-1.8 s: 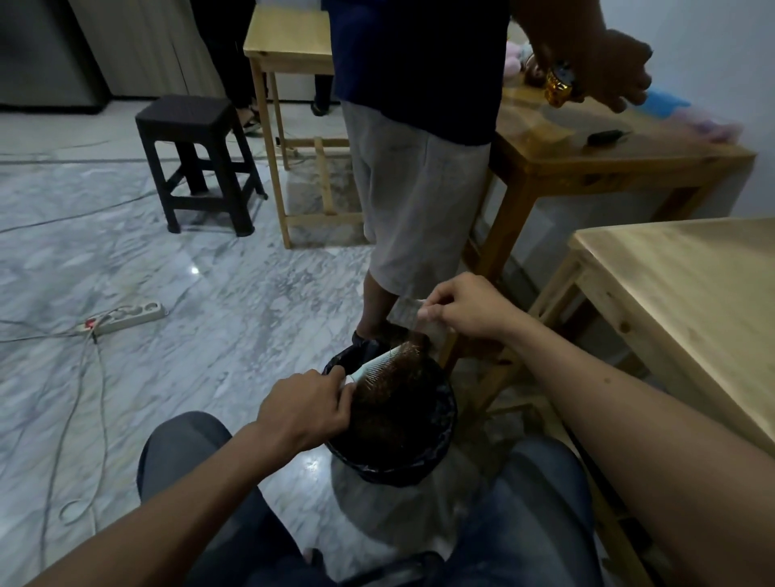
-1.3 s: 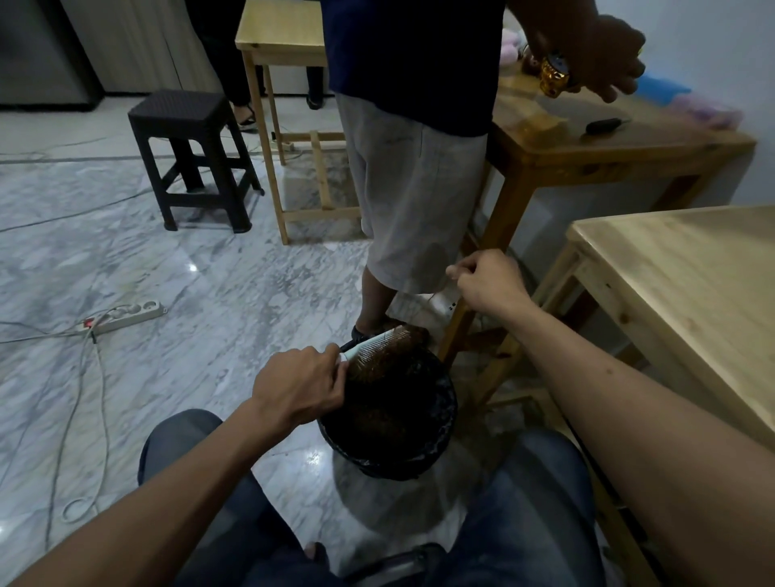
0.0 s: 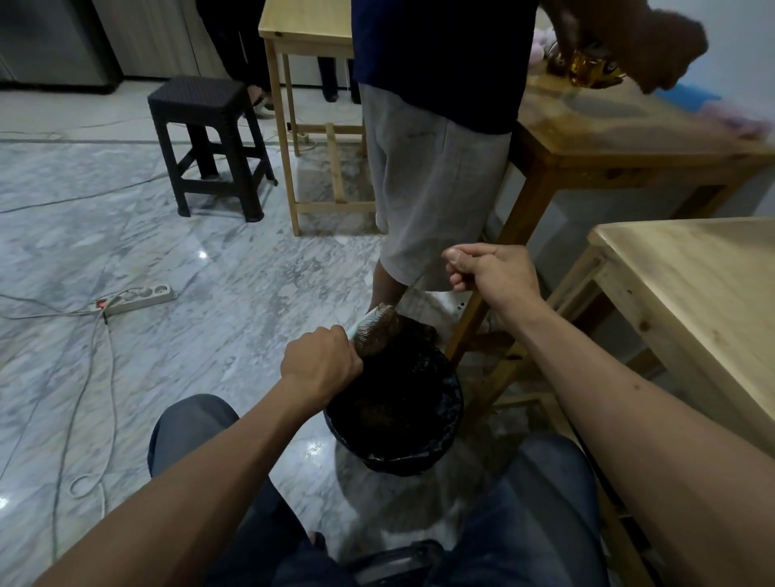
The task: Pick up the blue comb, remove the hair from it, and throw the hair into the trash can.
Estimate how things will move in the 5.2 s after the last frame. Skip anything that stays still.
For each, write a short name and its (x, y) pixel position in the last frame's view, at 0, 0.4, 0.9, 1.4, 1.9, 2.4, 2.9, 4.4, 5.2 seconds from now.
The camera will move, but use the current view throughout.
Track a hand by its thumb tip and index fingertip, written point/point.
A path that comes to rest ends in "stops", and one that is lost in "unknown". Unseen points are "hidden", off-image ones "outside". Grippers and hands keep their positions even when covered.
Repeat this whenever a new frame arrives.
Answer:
light blue comb: (361, 326) (374, 308) (372, 315) (370, 322) (366, 311) (391, 285) (376, 300) (375, 359) (376, 319)
clump of brown hair: (377, 334) (402, 320) (400, 318) (397, 327) (397, 326) (411, 295) (400, 299) (403, 342) (412, 324)
left hand: (346, 337)/(332, 349) (356, 324)/(338, 325) (361, 327)/(343, 332) (357, 336)/(347, 335) (358, 328)/(345, 331) (378, 302)/(361, 312) (374, 311)/(369, 343) (375, 371)/(364, 393) (370, 334)/(367, 364)
right hand: (452, 253)/(446, 254) (445, 310)/(449, 298) (413, 329)/(413, 341) (425, 341)/(430, 355) (440, 329)/(448, 346) (423, 337)/(440, 300) (410, 322)/(415, 341) (465, 239)/(464, 250) (433, 296)/(429, 293)

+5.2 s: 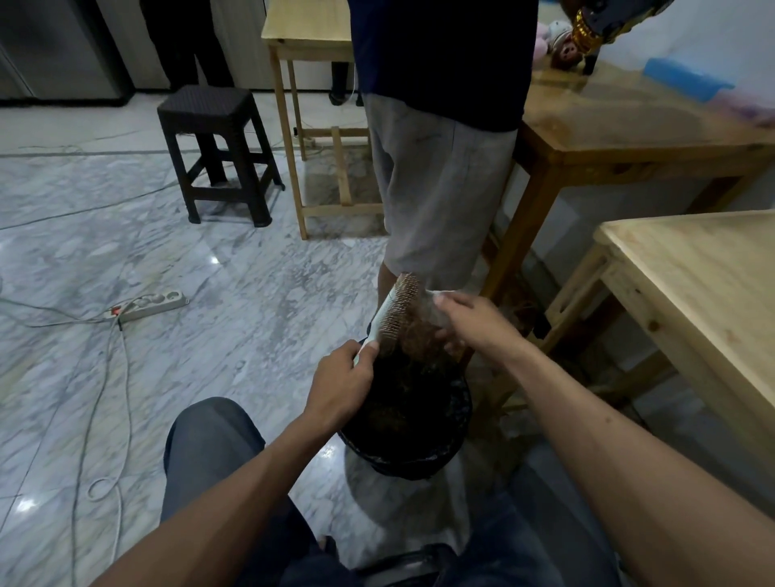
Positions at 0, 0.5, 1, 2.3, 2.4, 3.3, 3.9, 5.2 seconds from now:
light blue comb: (379, 323) (340, 335) (389, 319) (342, 316) (356, 313) (386, 299) (391, 295) (360, 301)
clump of brown hair: (415, 327) (392, 340) (423, 335) (410, 343) (406, 345) (405, 339) (412, 345) (409, 395)
left hand: (373, 338)/(370, 368) (335, 345)/(331, 368) (374, 340)/(363, 364) (333, 333)/(332, 357) (347, 333)/(344, 358) (377, 320)/(373, 356) (379, 315)/(378, 349) (348, 314)/(340, 347)
right hand: (436, 298)/(433, 296) (443, 297)/(446, 314) (435, 289)/(432, 294) (440, 341)/(441, 342) (430, 346)/(434, 323) (408, 341)/(417, 302) (433, 360)/(423, 331) (437, 336)/(433, 341)

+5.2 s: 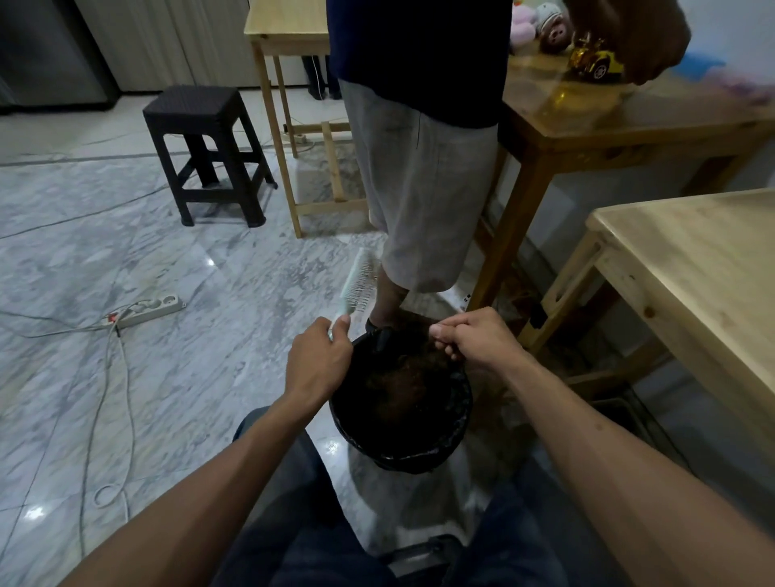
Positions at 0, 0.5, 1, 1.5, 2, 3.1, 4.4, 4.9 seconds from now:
light blue comb: (354, 298) (379, 309) (340, 288) (388, 301) (361, 290) (387, 310) (381, 306) (397, 311)
left hand: (342, 312)/(335, 345) (361, 329)/(349, 352) (340, 309)/(341, 340) (369, 323)/(362, 346) (350, 313)/(346, 343) (365, 333)/(351, 354) (357, 322)/(353, 346) (371, 330)/(364, 359)
right hand: (433, 330)/(429, 335) (394, 313)/(396, 313) (429, 364)/(425, 367) (401, 322)/(397, 296) (432, 357)/(422, 346) (425, 282)/(427, 280) (444, 337)/(423, 326) (407, 295)/(412, 317)

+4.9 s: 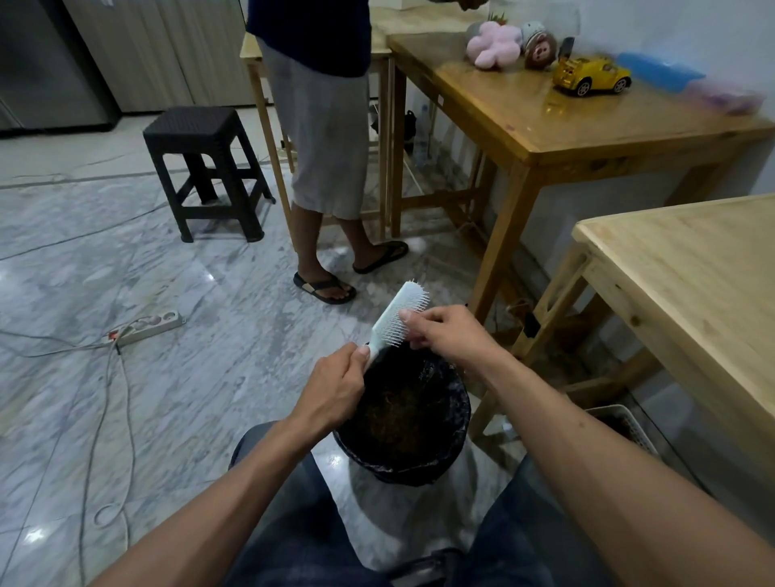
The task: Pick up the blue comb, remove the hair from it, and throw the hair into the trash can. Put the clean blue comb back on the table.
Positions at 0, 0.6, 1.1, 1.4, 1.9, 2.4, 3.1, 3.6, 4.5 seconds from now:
light blue comb: (390, 326) (374, 330) (391, 335) (378, 333) (398, 321) (455, 246) outside outside outside
left hand: (365, 345)/(359, 374) (358, 349)/(346, 360) (378, 356)/(362, 368) (361, 348)/(365, 388) (392, 348)/(390, 368) (439, 301)/(437, 283) outside outside outside
right hand: (400, 310)/(405, 330) (418, 321)/(423, 323) (410, 324)/(409, 336) (434, 314)/(430, 330) (419, 291)/(425, 292) (498, 201)/(494, 208) outside outside outside

